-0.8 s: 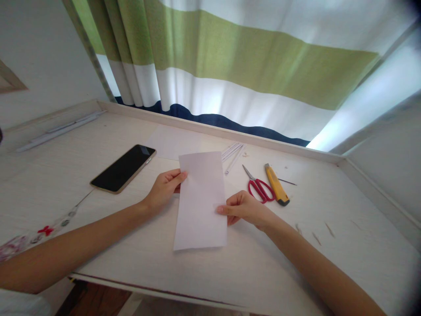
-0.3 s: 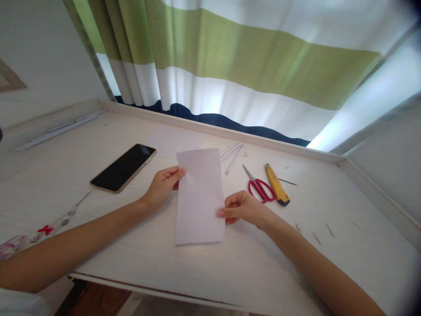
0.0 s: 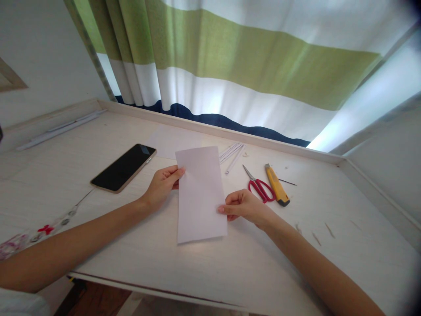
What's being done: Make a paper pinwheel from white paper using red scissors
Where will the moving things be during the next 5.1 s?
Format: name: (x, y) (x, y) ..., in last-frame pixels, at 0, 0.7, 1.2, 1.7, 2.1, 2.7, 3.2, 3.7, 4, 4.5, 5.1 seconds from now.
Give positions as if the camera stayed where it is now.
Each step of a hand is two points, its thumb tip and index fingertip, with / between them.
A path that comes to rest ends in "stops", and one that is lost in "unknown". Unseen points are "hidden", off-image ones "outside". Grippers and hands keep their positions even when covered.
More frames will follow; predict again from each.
white paper sheet: (201, 194) (201, 189) (199, 185) (200, 185) (199, 183) (200, 183) (198, 182) (199, 185) (195, 183) (201, 197) (209, 204)
left hand: (187, 171)/(192, 170) (187, 170)/(192, 170) (185, 168)/(190, 167) (185, 168)/(190, 167) (184, 167)/(188, 166) (184, 168)/(188, 166) (182, 167)/(186, 165) (182, 166)/(186, 165) (174, 159)/(180, 159) (192, 179)/(197, 175) (191, 179)/(194, 166)
right hand: (218, 210)/(227, 212) (219, 208)/(226, 210) (223, 204)/(226, 206) (224, 202)/(225, 204) (227, 201)/(224, 201) (228, 202)/(222, 199) (230, 203)/(223, 200) (228, 200)/(222, 196) (225, 194)/(218, 187) (236, 192)/(229, 174) (230, 215)/(218, 213)

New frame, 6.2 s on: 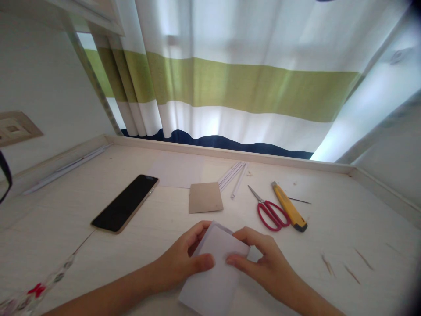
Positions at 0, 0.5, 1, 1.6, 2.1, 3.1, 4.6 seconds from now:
white paper sheet: (216, 270) (212, 283) (213, 284) (214, 276) (214, 270) (219, 265) (218, 270)
left hand: (213, 257)/(222, 227) (214, 248)/(221, 237) (211, 253)/(221, 240) (207, 243)/(213, 237) (205, 237)/(210, 231) (204, 236)/(211, 229) (203, 229)/(211, 227)
right hand: (228, 260)/(230, 250) (226, 266)/(226, 249) (228, 265)/(228, 249) (230, 262)/(233, 242) (238, 240)/(244, 228) (237, 238)/(236, 241) (243, 231)/(241, 245)

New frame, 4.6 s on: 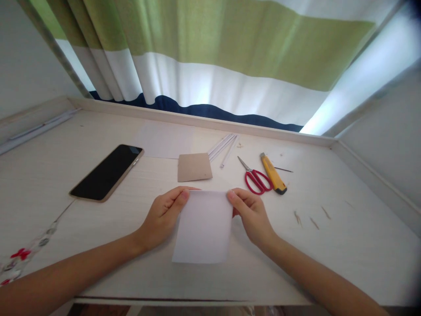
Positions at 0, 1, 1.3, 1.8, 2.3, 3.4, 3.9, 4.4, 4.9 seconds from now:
white paper sheet: (204, 226) (204, 225) (202, 220) (202, 215) (201, 213) (198, 209) (196, 206) (196, 205) (195, 201)
left hand: (190, 194)/(199, 192) (194, 192)/(199, 193) (190, 190)/(197, 189) (190, 188)/(195, 186) (189, 186)/(195, 185) (185, 182)/(191, 180) (183, 178)/(189, 177) stops
right hand: (229, 193)/(226, 205) (228, 192)/(226, 207) (225, 192)/(219, 209) (221, 197)/(216, 217) (219, 199)/(216, 221) (217, 208)/(215, 233) (215, 211)/(217, 235) (214, 212)/(219, 234) (214, 209)/(214, 227)

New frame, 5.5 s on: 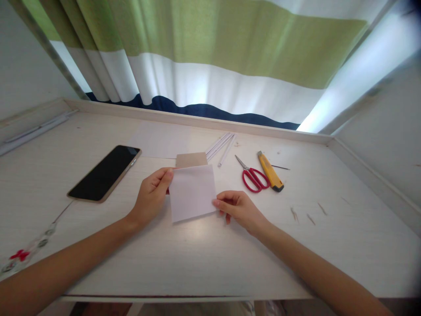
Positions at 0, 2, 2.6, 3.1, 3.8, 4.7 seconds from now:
white paper sheet: (193, 193) (193, 259) (202, 237) (206, 225) (202, 220) (220, 208)
left hand: (176, 172)/(182, 171) (206, 218)/(204, 207) (198, 205)/(191, 216) (197, 200)/(186, 211) (196, 194)/(191, 190) (215, 189)/(219, 191)
right hand: (212, 202)/(215, 207) (208, 229)/(212, 234) (216, 210)/(217, 215) (220, 201)/(221, 206) (218, 199)/(215, 203) (238, 176)/(236, 179)

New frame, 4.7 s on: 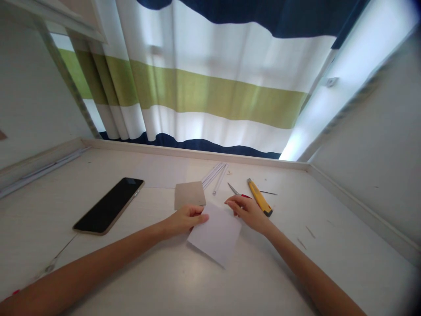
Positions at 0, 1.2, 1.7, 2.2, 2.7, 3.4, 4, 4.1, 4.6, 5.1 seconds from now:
white paper sheet: (216, 233) (209, 198) (217, 195) (204, 194) (198, 188) (196, 187) (198, 188) (199, 188) (202, 192) (202, 192)
red scissors: (239, 194) (232, 206) (244, 193) (241, 199) (239, 219) (235, 223) stops
left hand: (211, 215)/(214, 217) (208, 218)/(223, 204) (211, 200)/(202, 175) (207, 205)/(212, 204) (202, 197)/(203, 196) (202, 197)/(204, 195) (206, 200)/(207, 199) (208, 202)/(209, 203) (209, 211)/(213, 210) (210, 211)/(212, 211)
right hand: (231, 202)/(229, 206) (226, 203)/(225, 206) (233, 203)/(240, 193) (240, 197)/(233, 202) (244, 211)/(229, 223) (239, 216)/(223, 223) (239, 216)/(224, 227) (239, 217)/(225, 229) stops

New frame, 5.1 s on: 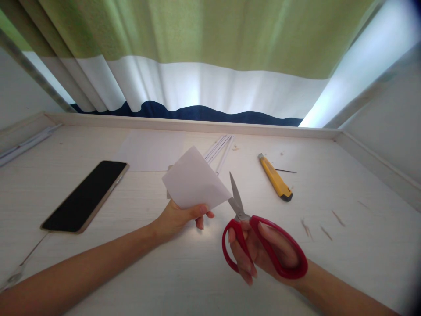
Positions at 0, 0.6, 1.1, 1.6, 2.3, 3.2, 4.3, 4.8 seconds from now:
white paper sheet: (195, 180) (195, 179) (194, 180) (201, 174) (201, 169) (188, 197) (188, 201) (189, 164)
red scissors: (247, 226) (248, 227) (248, 230) (243, 234) (241, 220) (241, 240) (242, 238) (263, 214)
left hand: (208, 208)/(211, 204) (208, 207)/(210, 208) (207, 208)/(210, 209) (202, 198)/(210, 185) (177, 185)/(182, 166) (182, 194)/(191, 188) (184, 192)/(191, 186) (179, 167)/(188, 162)
right hand: (253, 219)/(231, 242) (255, 224)/(231, 242) (255, 229)/(233, 248) (238, 258)/(238, 240) (240, 230)/(247, 216) (250, 260)/(229, 254) (252, 256)/(235, 256) (243, 234)/(244, 212)

